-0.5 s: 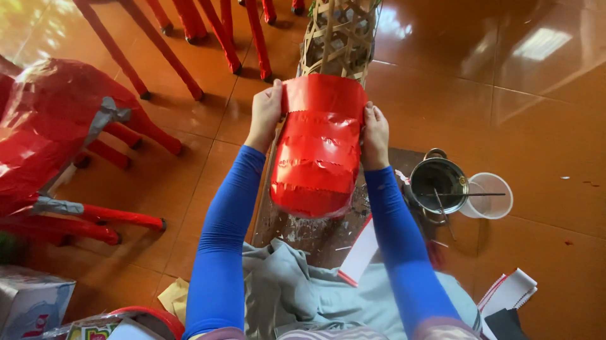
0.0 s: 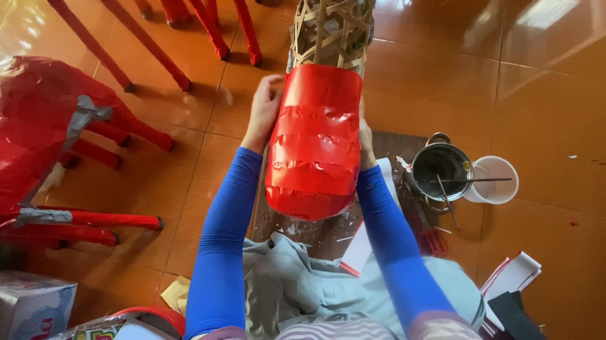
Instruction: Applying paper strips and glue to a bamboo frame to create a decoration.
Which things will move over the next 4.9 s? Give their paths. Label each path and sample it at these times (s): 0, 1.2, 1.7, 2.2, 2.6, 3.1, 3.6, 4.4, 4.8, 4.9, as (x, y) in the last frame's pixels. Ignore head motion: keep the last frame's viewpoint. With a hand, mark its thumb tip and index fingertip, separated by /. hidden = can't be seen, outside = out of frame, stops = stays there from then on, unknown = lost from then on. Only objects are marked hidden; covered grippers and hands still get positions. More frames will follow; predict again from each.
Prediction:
red paper strip with white back: (362, 241) (389, 191) (389, 198) (369, 226) (321, 250) (315, 238) (323, 234) (321, 235) (326, 230) (324, 231)
thin glue brush: (447, 200) (447, 200) (447, 200) (447, 200) (447, 200) (444, 196) (409, 204) (326, 228) (336, 288) (333, 292)
left hand: (285, 90)/(285, 83) (289, 250)/(300, 243) (341, 249)/(349, 249) (339, 247)/(343, 246) (316, 248)/(321, 246) (314, 257)/(318, 249) (320, 251)/(324, 241) (321, 257)/(328, 254) stops
right hand: (366, 106)/(362, 90) (394, 229)/(394, 223) (384, 229)/(386, 223) (361, 244)/(362, 240) (346, 263)/(341, 243) (441, 220)/(446, 210) (412, 217)/(402, 215) (344, 256)/(335, 240) (357, 315)/(351, 302) (357, 320)/(349, 305)

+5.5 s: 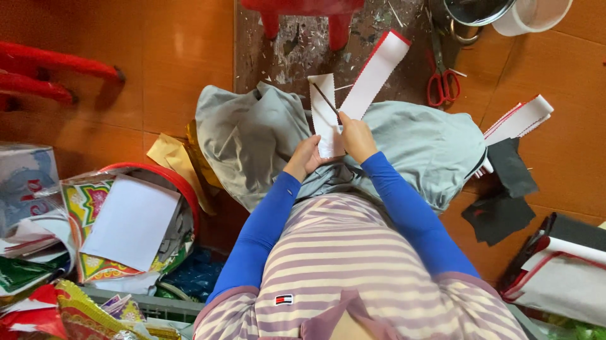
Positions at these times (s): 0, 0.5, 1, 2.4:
red paper strip with white back: (325, 115) (328, 114) (349, 101) outside
thin glue brush: (328, 101) (476, 20) (494, 32) (494, 32)
left hand: (319, 134)/(332, 133) (320, 129)/(333, 127) (332, 113)/(327, 96) outside
right hand: (347, 129)/(341, 115) (464, 73)/(467, 54) (345, 116)/(341, 110) outside

